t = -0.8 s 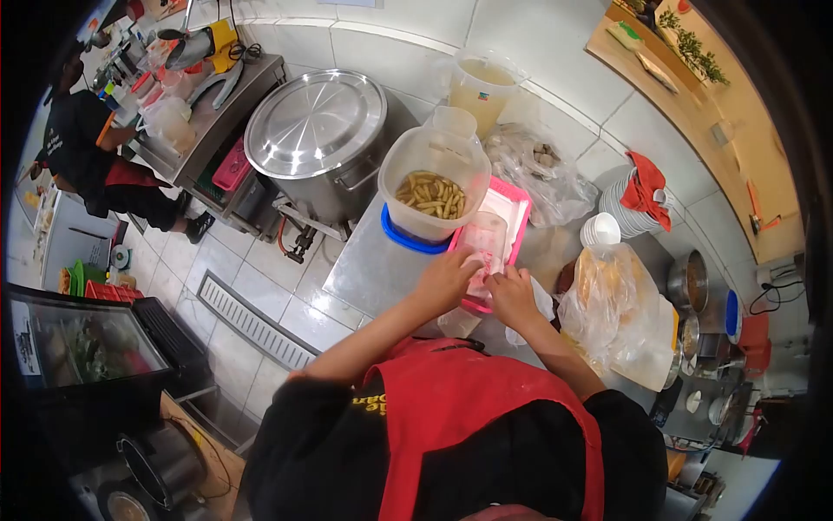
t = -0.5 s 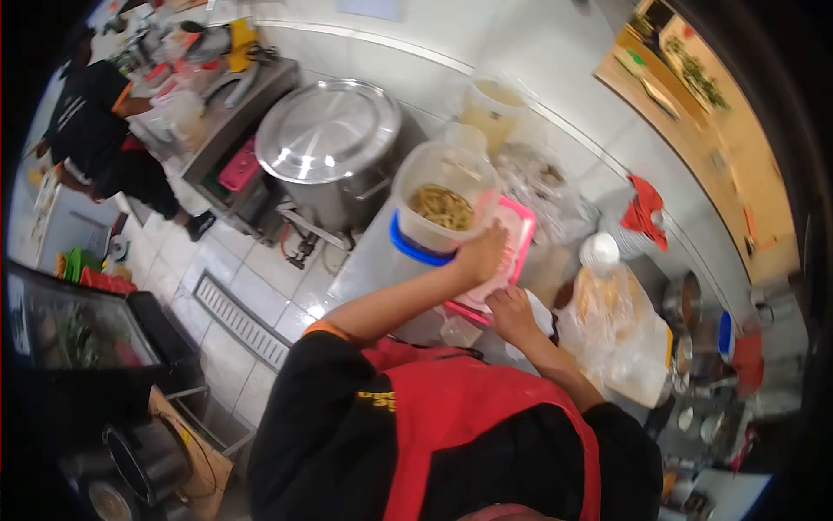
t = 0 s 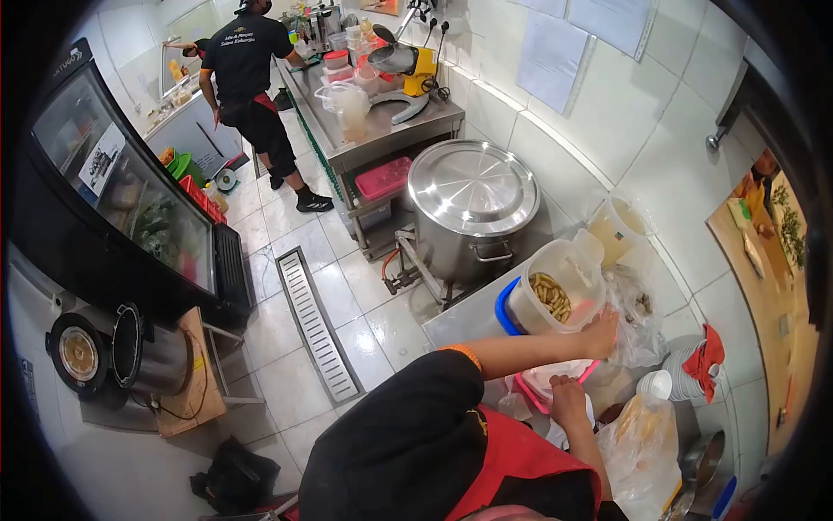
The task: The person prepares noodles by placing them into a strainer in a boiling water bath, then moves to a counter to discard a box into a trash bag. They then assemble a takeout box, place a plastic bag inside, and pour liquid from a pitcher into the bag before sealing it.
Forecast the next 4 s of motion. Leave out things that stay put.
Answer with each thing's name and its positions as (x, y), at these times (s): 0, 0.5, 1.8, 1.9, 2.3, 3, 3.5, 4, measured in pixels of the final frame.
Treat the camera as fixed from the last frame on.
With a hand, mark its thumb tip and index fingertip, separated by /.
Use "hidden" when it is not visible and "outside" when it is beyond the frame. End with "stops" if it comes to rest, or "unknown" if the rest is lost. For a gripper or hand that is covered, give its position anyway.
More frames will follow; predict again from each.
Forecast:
clear plastic bag: hidden hidden (568, 372) (566, 371) (564, 375) (567, 369) (568, 344) (567, 312)
stack of clear plastic bags: (552, 376) (560, 378) (562, 383) (560, 382) (556, 387) (541, 391) (532, 385) (536, 384)
left hand: (606, 348)/(613, 322) (554, 375)/(561, 371) (567, 371)/(570, 363) (567, 370)/(569, 362) (570, 372)/(570, 365) (568, 373)/(576, 362) (575, 337)/(577, 339) (534, 271)/(529, 280)
right hand: (552, 398)/(554, 386) (573, 382)/(573, 379) (570, 378)/(575, 372) (568, 377)/(571, 372) (565, 368)/(567, 360) (574, 368)/(574, 357) (578, 361)/(579, 355) (558, 365)/(569, 355)

